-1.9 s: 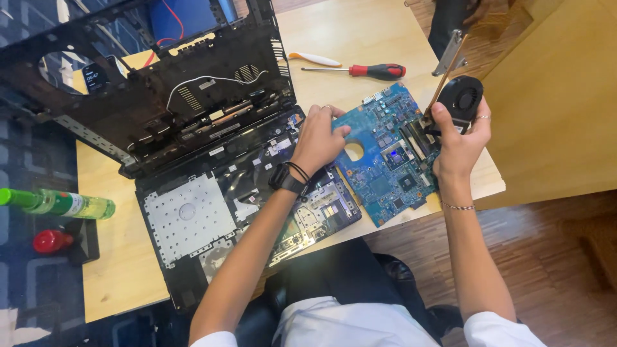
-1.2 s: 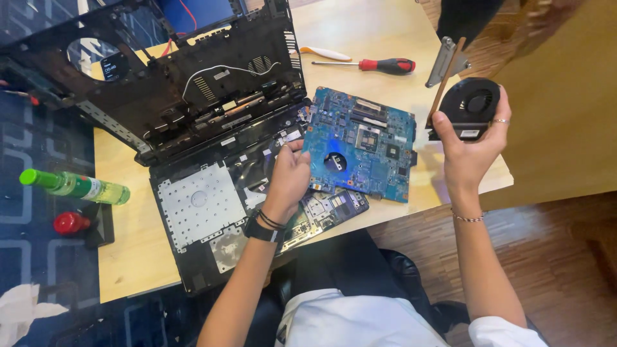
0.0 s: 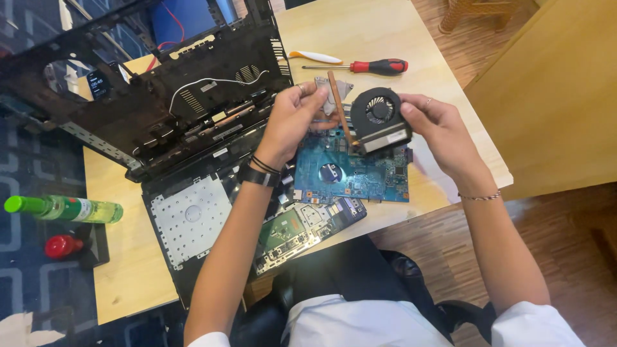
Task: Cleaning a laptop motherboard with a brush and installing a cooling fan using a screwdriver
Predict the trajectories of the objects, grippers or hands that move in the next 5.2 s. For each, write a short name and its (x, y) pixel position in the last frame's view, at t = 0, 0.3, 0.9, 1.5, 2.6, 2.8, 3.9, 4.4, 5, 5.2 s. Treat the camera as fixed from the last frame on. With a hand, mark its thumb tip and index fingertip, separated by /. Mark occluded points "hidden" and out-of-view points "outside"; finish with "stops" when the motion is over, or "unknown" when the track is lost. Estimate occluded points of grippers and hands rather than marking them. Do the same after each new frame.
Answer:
blue laptop motherboard: (354, 161) (354, 161) (354, 161) (354, 161) (374, 139) (385, 131) stops
black cooling fan with copper heat pipe: (370, 116) (341, 125) (332, 131) (320, 114) (339, 126) (347, 135) (368, 133) (365, 136) stops
left hand: (328, 87)/(332, 89) (331, 67)/(340, 80) (357, 96)/(346, 78) (302, 94)/(301, 88) (320, 112)/(320, 98) (328, 122)/(328, 112) (353, 125)/(345, 112) (353, 131)/(345, 116) (341, 125)/(340, 112) (340, 130)/(338, 121)
right hand: (399, 108)/(393, 96) (384, 117)/(372, 133) (368, 99)/(367, 111) (373, 101)/(371, 118) (393, 117)/(387, 91) (394, 111)/(388, 86) (391, 112)/(393, 104) (389, 113)/(393, 106) (390, 104)/(395, 107) (390, 106)/(392, 105)

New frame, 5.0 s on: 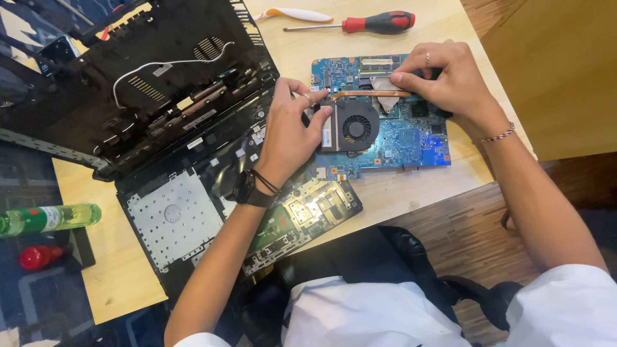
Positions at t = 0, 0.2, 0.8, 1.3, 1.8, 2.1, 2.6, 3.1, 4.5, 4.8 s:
left hand: (328, 107)/(327, 90) (328, 113)/(326, 101) (338, 119)/(335, 103) (348, 172)/(347, 104) (343, 168)/(347, 100) (339, 166)/(342, 101) (338, 160)/(339, 103) (340, 163)/(335, 106) (339, 165)/(345, 110) (337, 164)/(340, 109)
right hand: (389, 77)/(396, 80) (389, 79)/(392, 78) (394, 79)/(399, 85) (391, 92)/(395, 94) (392, 87)/(399, 88) (394, 81)/(399, 85) (366, 165)/(370, 150) (375, 158)/(378, 158) (387, 125)/(391, 91) (386, 115)/(388, 94)

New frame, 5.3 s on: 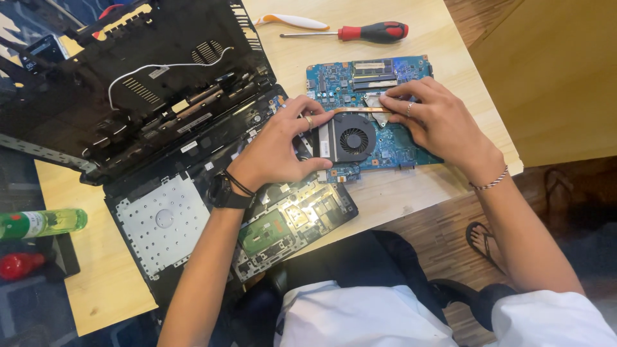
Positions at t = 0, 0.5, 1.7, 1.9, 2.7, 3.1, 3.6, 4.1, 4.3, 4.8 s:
black cooling fan with copper heat pipe: (356, 131) (356, 133) (356, 133) (355, 134) (355, 131) (352, 121) (347, 78) (345, 79) (344, 85) (353, 83)
left hand: (330, 168)/(333, 116) (331, 170)/(334, 121) (357, 91)/(351, 82) (362, 98)/(350, 82) (334, 174)/(335, 125) (339, 152)/(347, 121) (318, 46)/(284, 82) (315, 49)/(288, 86) (312, 59)/(292, 95) (345, 89)/(331, 56)
right hand: (388, 115)/(379, 103) (380, 130)/(377, 106) (380, 130)/(377, 103) (381, 131)/(376, 103) (381, 127)/(381, 88) (379, 126)/(383, 104) (406, 95)/(399, 90) (401, 110)/(400, 99) (400, 112)/(403, 103) (393, 106)/(406, 124)

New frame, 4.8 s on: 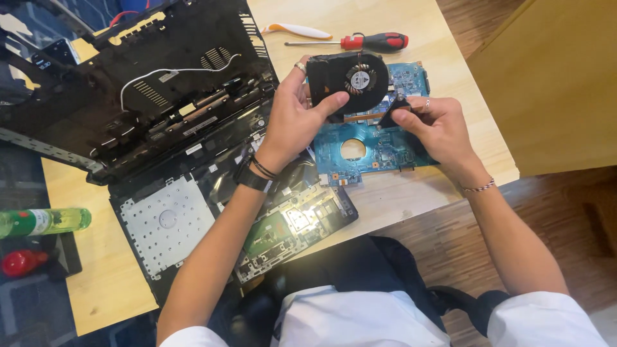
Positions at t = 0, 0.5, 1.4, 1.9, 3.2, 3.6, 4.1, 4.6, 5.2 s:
black cooling fan with copper heat pipe: (356, 89) (360, 90) (357, 117) (360, 124) (357, 136) stops
left hand: (348, 95)/(335, 63) (349, 96)/(337, 65) (342, 139)/(343, 126) (322, 131)/(347, 128) (343, 173)/(346, 133) (340, 164)/(355, 124) (343, 163)/(367, 141) (349, 169)/(361, 142) (350, 163)/(364, 144)
right hand: (393, 112)/(406, 129) (401, 110)/(422, 132) (384, 134)/(389, 87) (383, 116)/(387, 89) (377, 126)/(379, 111) (378, 121)/(382, 98) (381, 122)/(379, 95) (376, 125)/(377, 99) (379, 120)/(381, 101)

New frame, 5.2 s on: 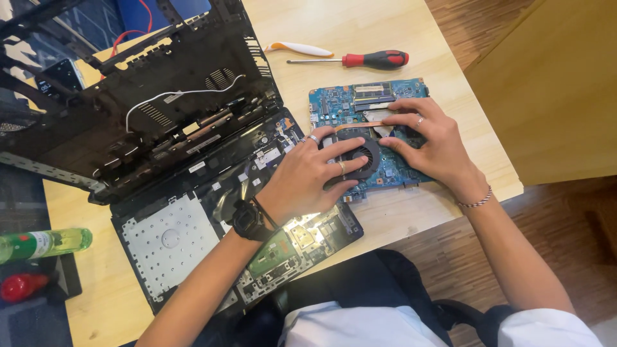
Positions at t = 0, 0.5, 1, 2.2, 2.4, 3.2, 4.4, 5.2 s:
left hand: (355, 180)/(368, 162) (349, 184)/(363, 166) (357, 184)/(366, 168) (350, 180)/(360, 154) stops
right hand: (382, 137)/(384, 119) (391, 130)/(385, 129) (398, 126)/(385, 129) (373, 187)/(378, 171) (358, 194)/(362, 189) (360, 194)/(363, 193) (370, 176)/(355, 183) (364, 174)/(364, 177)

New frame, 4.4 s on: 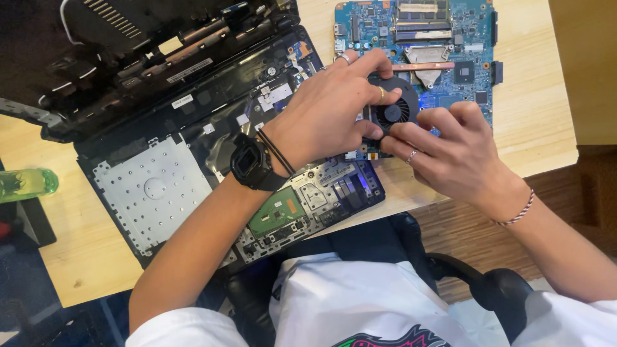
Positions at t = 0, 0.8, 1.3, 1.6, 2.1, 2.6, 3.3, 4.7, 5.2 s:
right hand: (409, 132)/(387, 140) (402, 129)/(400, 133) (392, 138)/(409, 135) (396, 136)/(411, 139) (390, 144)/(404, 144) (395, 134)/(407, 134) (404, 139)/(393, 137) (386, 144)/(386, 144) (386, 146)/(391, 149)

